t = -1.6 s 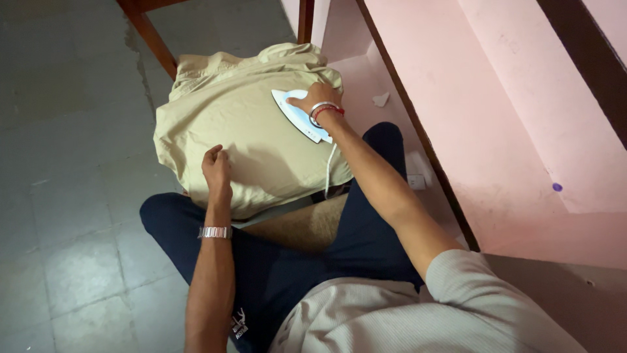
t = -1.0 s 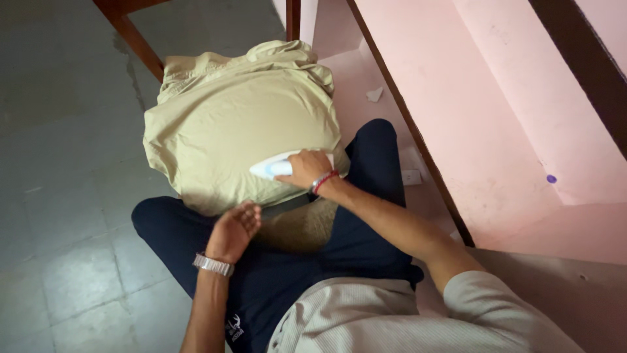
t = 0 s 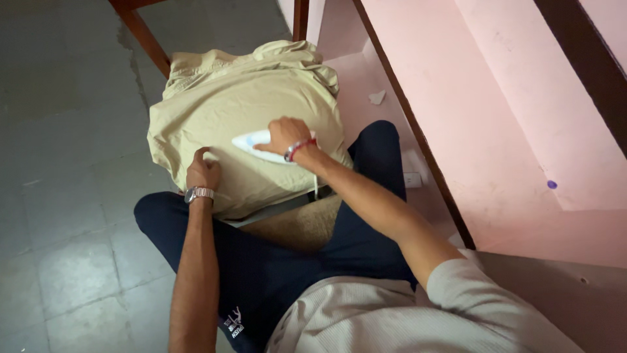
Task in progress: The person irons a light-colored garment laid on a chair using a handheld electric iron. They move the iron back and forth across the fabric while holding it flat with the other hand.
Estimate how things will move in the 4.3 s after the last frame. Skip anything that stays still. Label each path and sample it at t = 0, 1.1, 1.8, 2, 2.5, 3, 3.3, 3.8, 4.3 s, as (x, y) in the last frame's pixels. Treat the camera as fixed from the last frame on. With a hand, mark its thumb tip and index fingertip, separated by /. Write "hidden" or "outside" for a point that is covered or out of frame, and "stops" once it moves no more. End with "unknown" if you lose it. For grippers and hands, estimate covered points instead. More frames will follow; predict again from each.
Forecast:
white and blue electric iron: (271, 147) (295, 160) (293, 165) (281, 180) (281, 169) (295, 163) (270, 175) (243, 161) (251, 163)
left hand: (214, 162)/(207, 150) (214, 165)/(207, 151) (213, 165)/(206, 150) (214, 164)/(207, 150) (213, 165)/(207, 150) (213, 162)/(207, 150) (213, 162)/(207, 150) (233, 158)/(224, 152) (251, 157)/(239, 137)
right hand: (255, 150)/(277, 139) (282, 158)/(296, 149) (279, 168)/(298, 161) (263, 196)/(276, 182) (269, 170)/(284, 162) (284, 163)/(298, 155) (252, 180)/(267, 176) (228, 153)/(240, 162) (301, 131)/(316, 114)

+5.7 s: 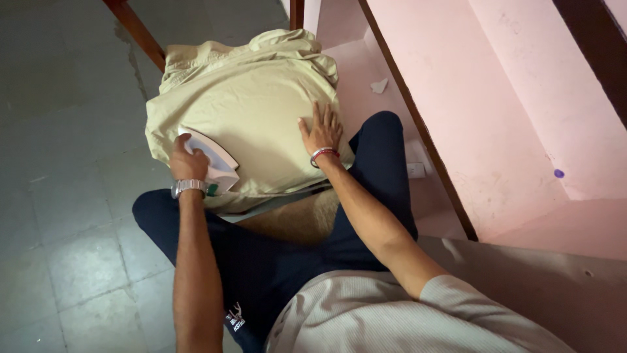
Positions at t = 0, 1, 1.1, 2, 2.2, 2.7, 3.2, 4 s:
white and blue electric iron: (208, 159) (207, 164) (204, 161) (209, 150) (204, 147) (212, 182) (205, 162) (218, 170)
left hand: (195, 149)/(188, 133) (192, 154)/(185, 139) (190, 151)/(183, 136) (198, 144)/(192, 126) (192, 137)/(183, 122) (201, 171)/(189, 161) (187, 146)/(179, 133) (212, 163)/(208, 149)

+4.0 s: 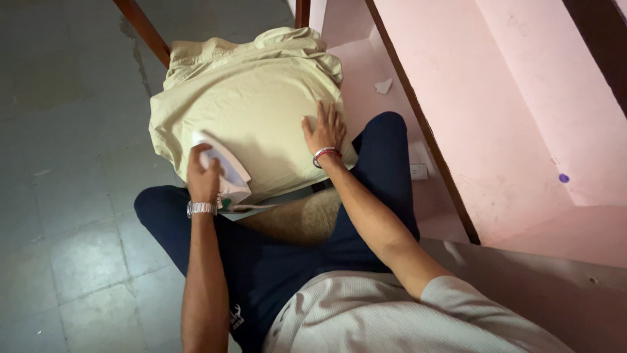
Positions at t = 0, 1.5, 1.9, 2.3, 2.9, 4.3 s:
white and blue electric iron: (220, 168) (228, 154) (235, 154) (227, 156) (283, 126) (196, 155)
left hand: (215, 161)/(212, 147) (224, 148)/(221, 129) (231, 147)/(224, 128) (221, 158)/(208, 129) (287, 119)/(282, 92) (178, 142)/(162, 129)

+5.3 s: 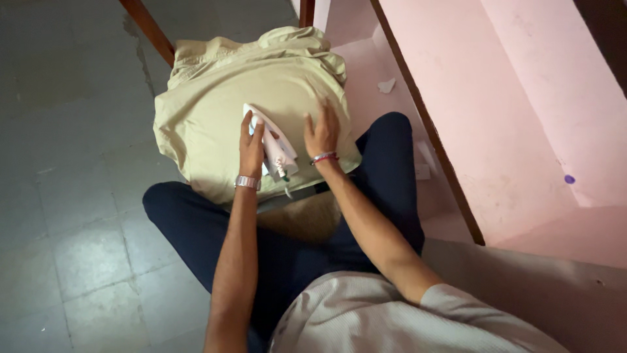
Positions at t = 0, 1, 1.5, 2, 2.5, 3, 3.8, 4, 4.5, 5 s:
white and blue electric iron: (269, 141) (245, 124) (313, 91) (322, 111) (292, 164) (296, 134) (297, 108) (292, 115) (260, 99) (241, 138)
left hand: (261, 123)/(253, 111) (226, 154)/(213, 141) (233, 158)/(214, 142) (233, 158)/(213, 142) (234, 158)/(213, 142) (233, 159)/(215, 142) (237, 159)/(213, 142) (236, 159)/(214, 143) (235, 159)/(209, 141) (212, 159)/(173, 145)
right hand: (306, 114)/(320, 97) (230, 108)/(246, 112) (311, 65)/(320, 75) (319, 91)/(331, 108) (288, 172)/(303, 167) (290, 128)/(303, 123) (301, 113)/(295, 93) (299, 119)/(290, 103) (265, 100)/(262, 83) (243, 136)/(237, 128)

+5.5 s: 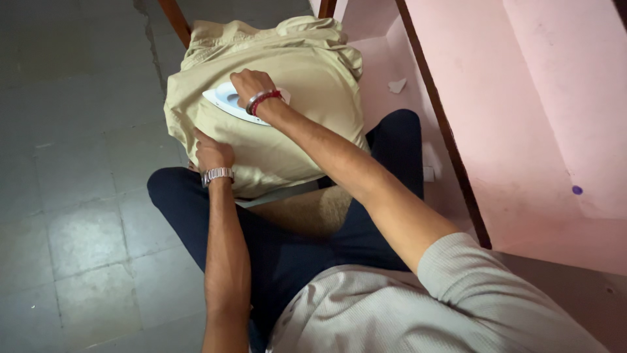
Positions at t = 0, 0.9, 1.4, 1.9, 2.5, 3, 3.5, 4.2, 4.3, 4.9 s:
white and blue electric iron: (242, 104) (259, 123) (324, 86) (320, 132) (306, 135) (294, 138) (275, 138) (260, 148) (266, 144) (364, 76)
left hand: (219, 145)/(190, 128) (227, 132)/(212, 128) (233, 135)/(219, 130) (237, 137)/(224, 131) (237, 138)/(225, 130) (230, 139)/(225, 132) (223, 137)/(216, 128) (218, 125)/(214, 129) (220, 125)/(212, 129) (230, 134)/(214, 129)
right hand: (243, 97)/(240, 86) (261, 120)/(260, 108) (321, 85)/(334, 68) (323, 136)/(326, 121) (300, 133)/(309, 121) (292, 145)/(298, 128) (272, 147)/(279, 124) (261, 153)/(265, 134) (263, 153)/(271, 133) (360, 82)/(364, 83)

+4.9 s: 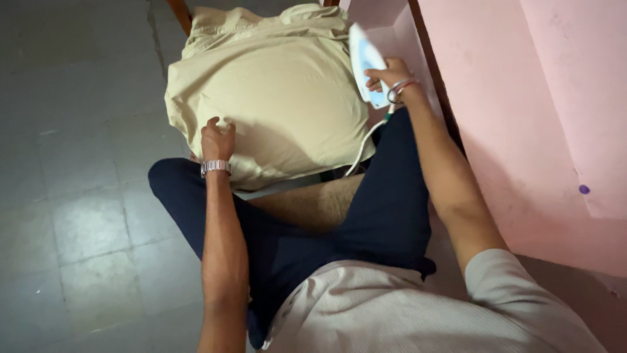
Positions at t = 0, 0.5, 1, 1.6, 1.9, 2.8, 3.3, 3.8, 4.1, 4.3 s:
white and blue electric iron: (369, 68) (363, 44) (355, 41) (378, 25) (397, 19) (286, 98) (274, 132) (278, 136) (316, 99) (318, 108)
pale yellow-beige shirt: (267, 93) (267, 93) (268, 88) (281, 88) (286, 88) (270, 80) stops
left hand: (231, 125)/(216, 120) (219, 112)/(198, 106) (205, 102)/(203, 101) (193, 72)/(192, 73) (190, 57)/(188, 56) (225, 121)/(224, 119) (220, 127)/(220, 122) (218, 120)/(214, 117) stops
right hand: (365, 74)/(370, 76) (344, 70)/(353, 63) (340, 63)/(347, 59) (354, 46)/(363, 43) (371, 29)/(377, 29) (290, 113)/(294, 90) (263, 131)/(274, 120) (267, 136)/(278, 124) (304, 89)/(319, 82) (309, 98)/(325, 90)

